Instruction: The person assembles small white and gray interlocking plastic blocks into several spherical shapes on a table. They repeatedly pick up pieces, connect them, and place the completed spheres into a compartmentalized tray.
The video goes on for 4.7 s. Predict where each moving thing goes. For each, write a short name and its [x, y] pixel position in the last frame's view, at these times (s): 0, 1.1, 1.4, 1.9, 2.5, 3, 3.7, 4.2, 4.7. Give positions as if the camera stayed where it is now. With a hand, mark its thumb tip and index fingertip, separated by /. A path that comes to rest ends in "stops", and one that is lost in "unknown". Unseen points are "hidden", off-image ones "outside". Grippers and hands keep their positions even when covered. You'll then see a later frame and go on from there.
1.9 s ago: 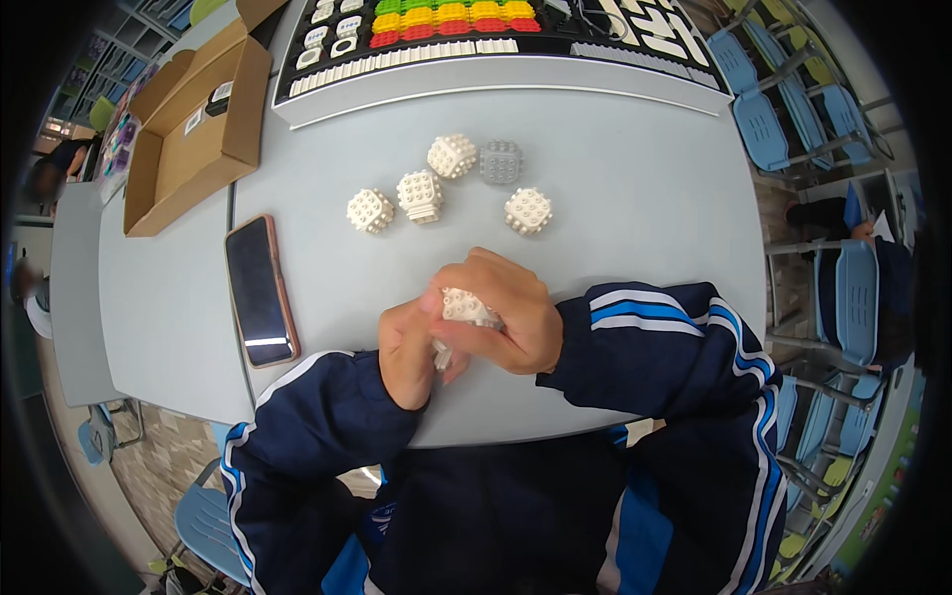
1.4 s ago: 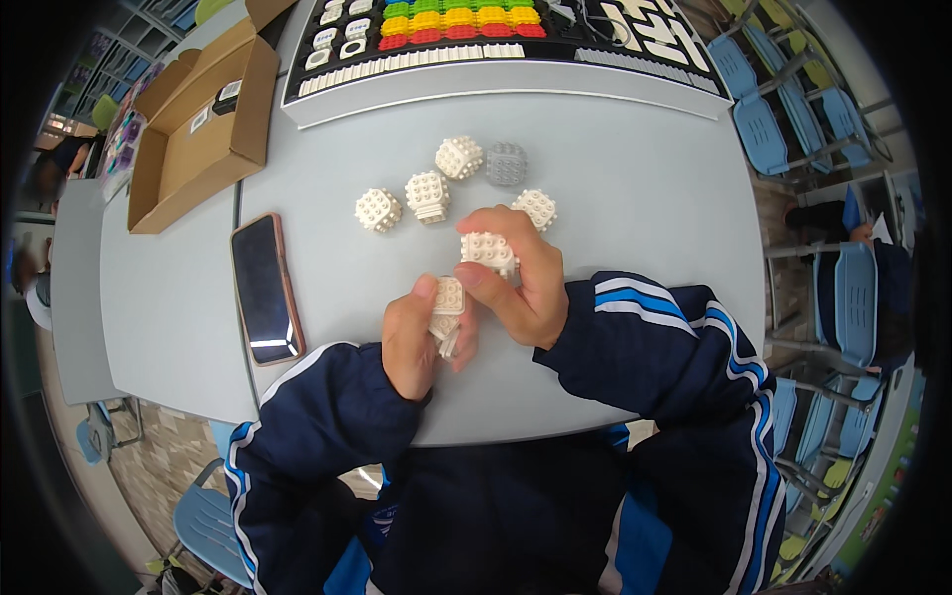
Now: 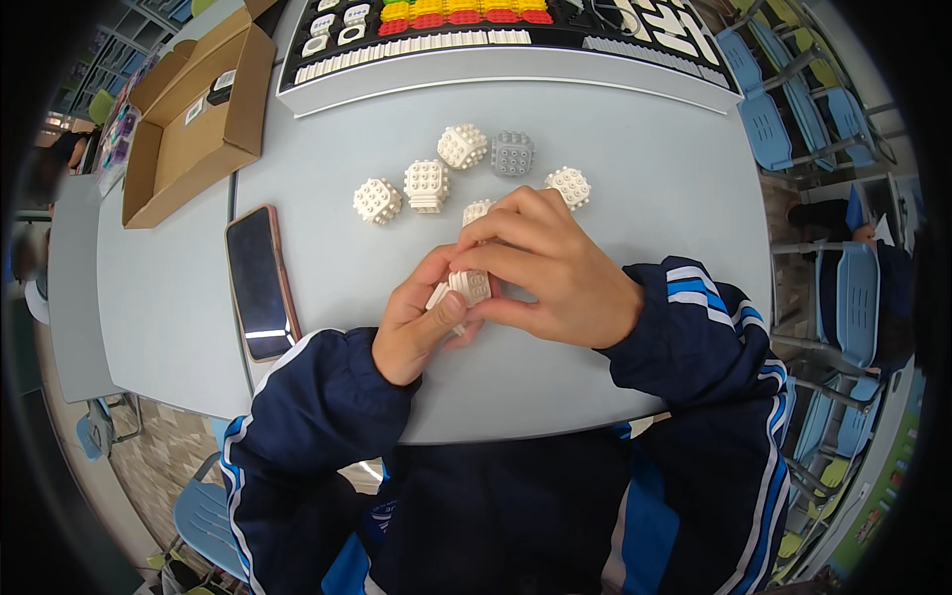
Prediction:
stack of white connector plates: [461, 290] [465, 292] [446, 305] [427, 293] [430, 281] [442, 286] [470, 285] [457, 289] [441, 283]
left hand: [457, 291]/[487, 252] [437, 241]/[488, 244] [417, 229]/[483, 241] [400, 226]/[466, 252] [389, 226]/[449, 267] [399, 229]/[476, 234] [465, 292]/[480, 239] [474, 300]/[457, 231] [471, 302]/[462, 234]
right hand: [484, 316]/[462, 269] [495, 304]/[462, 263] [479, 318]/[443, 286] [460, 328]/[434, 311] [450, 341]/[425, 324] [461, 303]/[431, 264] [460, 307]/[434, 256] [462, 298]/[430, 262] [484, 299]/[450, 275]

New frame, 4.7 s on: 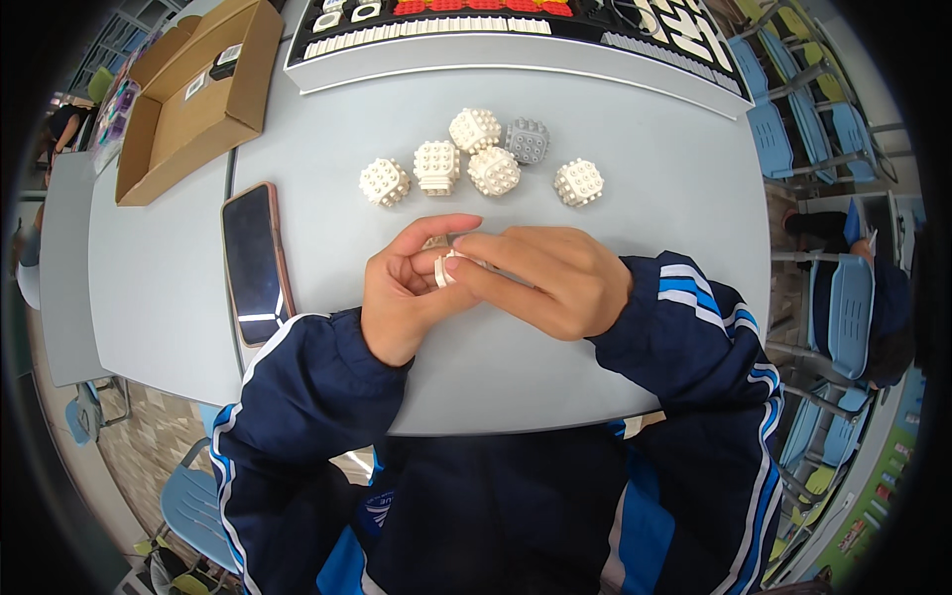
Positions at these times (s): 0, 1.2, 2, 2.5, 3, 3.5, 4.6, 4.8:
stack of white connector plates: [448, 269] [590, 20] [567, 26] stops
white connector plate: [436, 242] [436, 242] [436, 242] [436, 242] [436, 242] hidden [614, 24] [596, 32]
left hand: [478, 291]/[471, 221] [483, 284]/[483, 215] [462, 246]/[493, 236] [461, 242]/[498, 247] [462, 248]/[495, 251] [443, 236]/[478, 250] [358, 207]/[388, 219] [361, 207]/[390, 222]
right hand: [492, 288]/[461, 261] [580, 34]/[578, 5] [576, 22]/[565, 13] [594, 17]/[590, 13] [582, 19]/outside [583, 18]/outside [617, 25]/[604, 4] [604, 38]/[591, 22]

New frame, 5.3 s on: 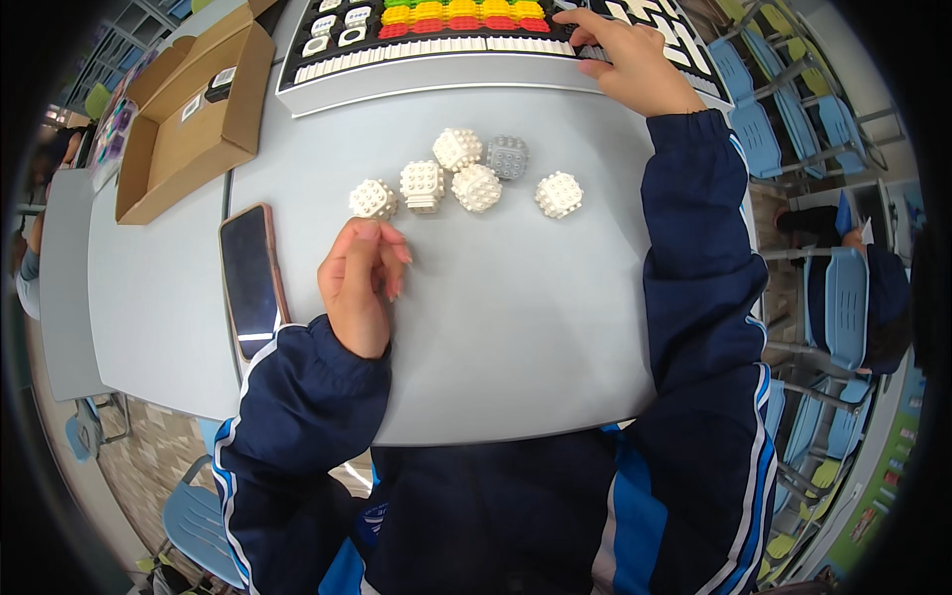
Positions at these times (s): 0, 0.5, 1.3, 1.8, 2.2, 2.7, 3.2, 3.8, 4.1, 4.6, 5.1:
white studded ball block: [422, 183] [415, 181] [461, 305] [465, 306] [488, 334] [488, 335] [478, 347] [485, 357] [489, 374] [438, 340] [436, 323]
white connector plate: [422, 207] hidden hidden [489, 328] [513, 355] [512, 355] [496, 370] [505, 378] [510, 393] [562, 323] [584, 32]
left hand: [361, 226]/[392, 240] [354, 225]/[388, 237] [465, 330]/[470, 277] [474, 323]/[477, 282] [496, 353]/[501, 318] [502, 349]/[501, 319] [485, 342]/[491, 330] [496, 360]/[495, 345] [500, 380]/[499, 362] [431, 325]/[449, 324] [427, 308]/[451, 312]
right hand: [587, 56]/[565, 22] [446, 200]/[404, 181] [486, 332]/[462, 323] [493, 320]/[502, 315] [517, 346]/[539, 356] [506, 345]/[529, 349] [520, 349]/[548, 369] [523, 362]/[553, 376] [529, 375]/[560, 385] [562, 334]/[588, 324] [595, 44]/[589, 31]

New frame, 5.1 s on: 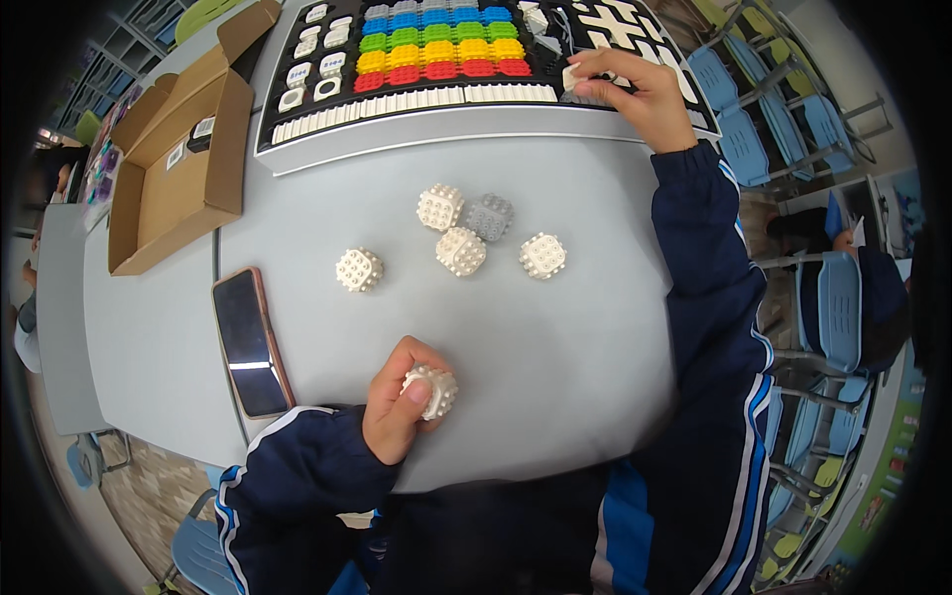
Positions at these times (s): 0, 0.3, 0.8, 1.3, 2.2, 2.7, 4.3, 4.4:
white studded ball block: [430, 391] [432, 392] [435, 394] [419, 377] [409, 333] [415, 339] [423, 368] [421, 368]
white studded ball block: [543, 256] [543, 256] [543, 256] [543, 256] [453, 343] [457, 339] [467, 354] [466, 354]
gray studded ball block: [488, 217] [488, 217] [488, 217] [488, 217] [488, 217] [488, 217] outside outside
white connector plate: [571, 77] [560, 91] [560, 96] [560, 96] hidden hidden hidden hidden
left hand: [420, 381]/[444, 375] [426, 380]/[446, 373] [434, 383]/[452, 375] [377, 351]/[439, 365] [422, 342]/[415, 299] [421, 340]/[434, 304] [463, 389]/[458, 339] [462, 388]/[457, 338]
right hand: [582, 86]/[576, 71] [570, 97]/[561, 87] [575, 98]/[564, 80] [561, 248]/[550, 214] [462, 368]/[434, 324] [468, 364]/[440, 318] outside outside

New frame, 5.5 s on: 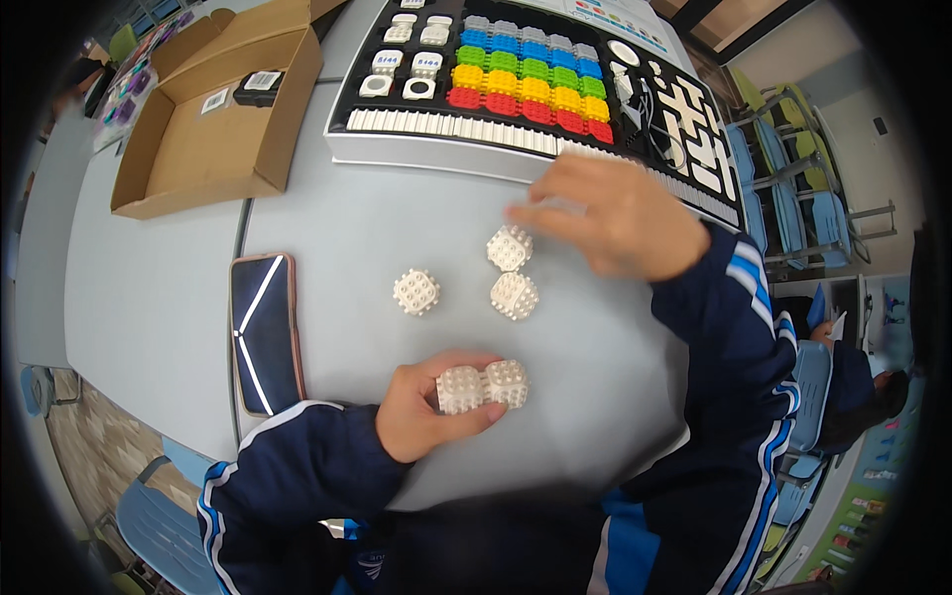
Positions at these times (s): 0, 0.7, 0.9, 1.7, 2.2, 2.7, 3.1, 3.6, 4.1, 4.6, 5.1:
white studded ball block: [515, 295] [515, 295] [515, 295] [515, 295] [515, 295] [525, 228] [529, 6] [514, 17] stops
white studded ball block: [510, 247] [530, 1] [506, 4] [485, 14] stops
right hand: [574, 208]/[528, 191] [531, 12]/outside [503, 5]/outside [479, 11]/[484, 3] [492, 98]/[478, 71] [545, 245]/[524, 195] [524, 4]/outside [520, 15]/[517, 4] [516, 10]/[522, 11] [519, 19]/[521, 21] [506, 10]/[518, 7]

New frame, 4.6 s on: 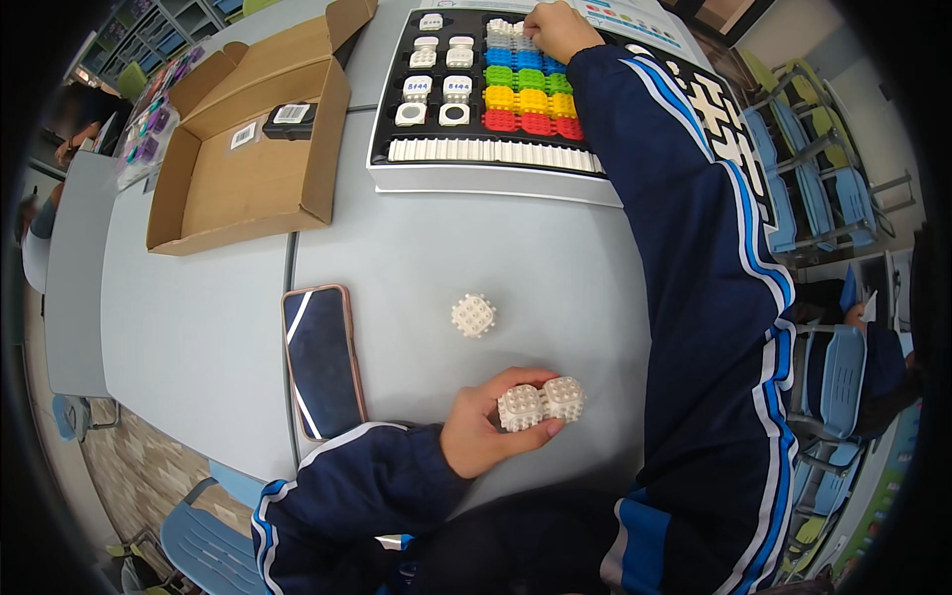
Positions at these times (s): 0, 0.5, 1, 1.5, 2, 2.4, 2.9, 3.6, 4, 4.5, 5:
white studded ball block: [473, 314] [473, 314] [473, 314] [473, 314] [473, 314] [473, 316] [544, 23] [555, 29] [554, 30] [548, 33] [547, 37]
right hand: [532, 30]/[533, 31] [517, 21]/[528, 17] [524, 19]/[531, 18] [520, 25]/[527, 24] [514, 28]/[518, 18] [491, 339]/[461, 309] [559, 36]/[547, 12] [561, 28]/[556, 17] [562, 28]/[555, 15] [554, 34]/[546, 28] [530, 131]/[505, 105]

